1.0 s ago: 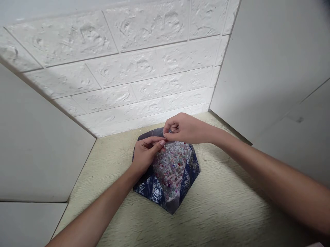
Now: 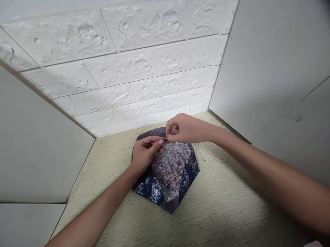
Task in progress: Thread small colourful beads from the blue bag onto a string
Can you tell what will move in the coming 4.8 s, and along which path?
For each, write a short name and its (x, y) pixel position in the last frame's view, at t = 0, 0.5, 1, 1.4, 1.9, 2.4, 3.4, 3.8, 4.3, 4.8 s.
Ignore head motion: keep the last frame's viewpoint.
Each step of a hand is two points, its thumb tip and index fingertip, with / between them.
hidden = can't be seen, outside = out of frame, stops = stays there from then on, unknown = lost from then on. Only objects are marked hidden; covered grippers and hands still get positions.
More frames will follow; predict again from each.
thin clear beading string: (168, 139) (164, 140) (161, 141) (162, 141) (162, 142) (162, 137) (166, 138) stops
small bead: hidden hidden hidden hidden hidden hidden hidden (168, 146) (163, 139) (162, 139)
left hand: (164, 141)/(165, 140) (164, 140)/(164, 144) (161, 137)/(161, 146) (161, 138)/(161, 145) (158, 138)/(158, 145) (162, 139)/(161, 145) (170, 152)/(169, 149) (168, 146)/(170, 147) (164, 142)/(164, 142) (163, 140)/(164, 141)
right hand: (169, 140)/(171, 140) (168, 140)/(167, 142) (164, 143)/(167, 142) (164, 143)/(167, 144) (168, 147)/(173, 152) (165, 137)/(168, 143) (170, 139)/(171, 143) (170, 139)/(171, 143) (170, 137)/(168, 141) (170, 139)/(172, 142)

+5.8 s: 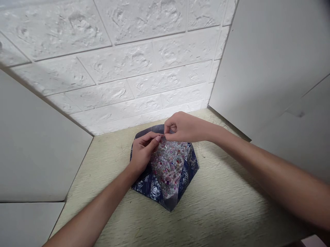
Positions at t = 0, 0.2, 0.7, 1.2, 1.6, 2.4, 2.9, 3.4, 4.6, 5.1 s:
left hand: (161, 138)/(163, 139) (161, 139)/(163, 140) (163, 139)/(161, 139) (154, 133)/(153, 135) (157, 133)/(153, 135) (171, 151)/(172, 149) (165, 139)/(167, 139) (165, 140)/(165, 141) (165, 141)/(166, 142) (167, 143)/(165, 147)
right hand: (168, 137)/(170, 140) (168, 136)/(169, 141) (166, 137)/(171, 141) (171, 144)/(172, 146) (166, 136)/(174, 139) (166, 132)/(178, 130) (166, 135)/(176, 136) (167, 135)/(178, 135) (167, 136)/(180, 133) (164, 140)/(179, 136)

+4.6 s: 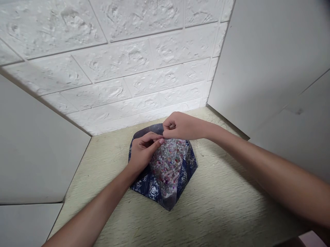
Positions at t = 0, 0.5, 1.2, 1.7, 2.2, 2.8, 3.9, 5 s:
thin clear beading string: (163, 135) (161, 139) (156, 135) (160, 135) (161, 136) (163, 138) stops
left hand: (164, 141)/(164, 141) (166, 142)/(163, 146) (148, 130)/(148, 135) (164, 141)/(164, 143) (172, 153)/(173, 149) (166, 140)/(164, 140) stops
right hand: (165, 136)/(178, 132) (163, 140)/(177, 135) (171, 143)/(171, 143) (164, 136)/(167, 139) (166, 137)/(167, 141) (165, 138)/(172, 141) (167, 138)/(176, 138) (167, 137)/(179, 131)

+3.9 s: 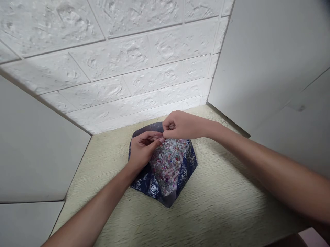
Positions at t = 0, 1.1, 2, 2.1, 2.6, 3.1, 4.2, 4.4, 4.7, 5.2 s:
thin clear beading string: (163, 135) (164, 135) (162, 137) (162, 136) (159, 135) (155, 136) (156, 167) (163, 159) (164, 159) (158, 151)
left hand: (165, 140)/(163, 136) (165, 138)/(163, 138) (166, 141)/(163, 128) (164, 140)/(162, 129) (153, 135)/(153, 139) (155, 137)/(155, 140) (142, 164)/(134, 174) (139, 173)/(140, 171) (147, 170)/(152, 171) (152, 157)/(153, 156)
right hand: (166, 136)/(175, 137) (167, 135)/(179, 130) (164, 137)/(176, 140) (164, 136)/(174, 140) (169, 137)/(176, 140) (159, 139)/(167, 142) (163, 168)/(169, 163) (170, 159)/(171, 153) (170, 157)/(171, 152) (164, 149)/(169, 147)

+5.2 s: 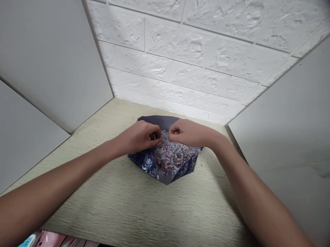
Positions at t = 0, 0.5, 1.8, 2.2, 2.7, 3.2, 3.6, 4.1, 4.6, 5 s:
left hand: (159, 140)/(160, 140) (163, 142)/(164, 143) (163, 142)/(164, 143) (164, 142)/(164, 143) (163, 142)/(164, 143) (164, 142)/(164, 143) (163, 143)/(164, 144) (164, 144)/(164, 143) (162, 130)/(158, 132) (164, 135)/(164, 137)
right hand: (174, 139)/(180, 139) (173, 141)/(180, 142) (174, 136)/(179, 140) (173, 137)/(179, 139) (174, 137)/(179, 139) (174, 138)/(179, 140) (172, 141)/(178, 142) (169, 142)/(177, 144) (174, 141)/(179, 142) (173, 141)/(174, 145)

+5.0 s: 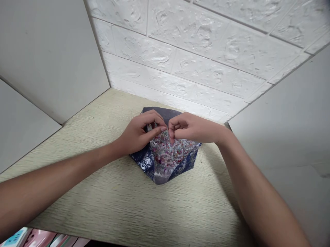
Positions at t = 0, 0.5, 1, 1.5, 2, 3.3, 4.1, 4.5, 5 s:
left hand: (166, 129)/(165, 131) (160, 141)/(159, 138) (163, 140)/(162, 141) (168, 134)/(169, 133) (168, 135)/(169, 134) (168, 134)/(171, 132) (167, 134)/(170, 133) stops
right hand: (176, 136)/(177, 141) (174, 125)/(179, 132) (174, 128)/(183, 130) (177, 130)/(188, 128) (177, 132)/(187, 129) (179, 133)/(191, 131) (175, 134)/(183, 140) (174, 134)/(182, 140) (173, 135)/(177, 141)

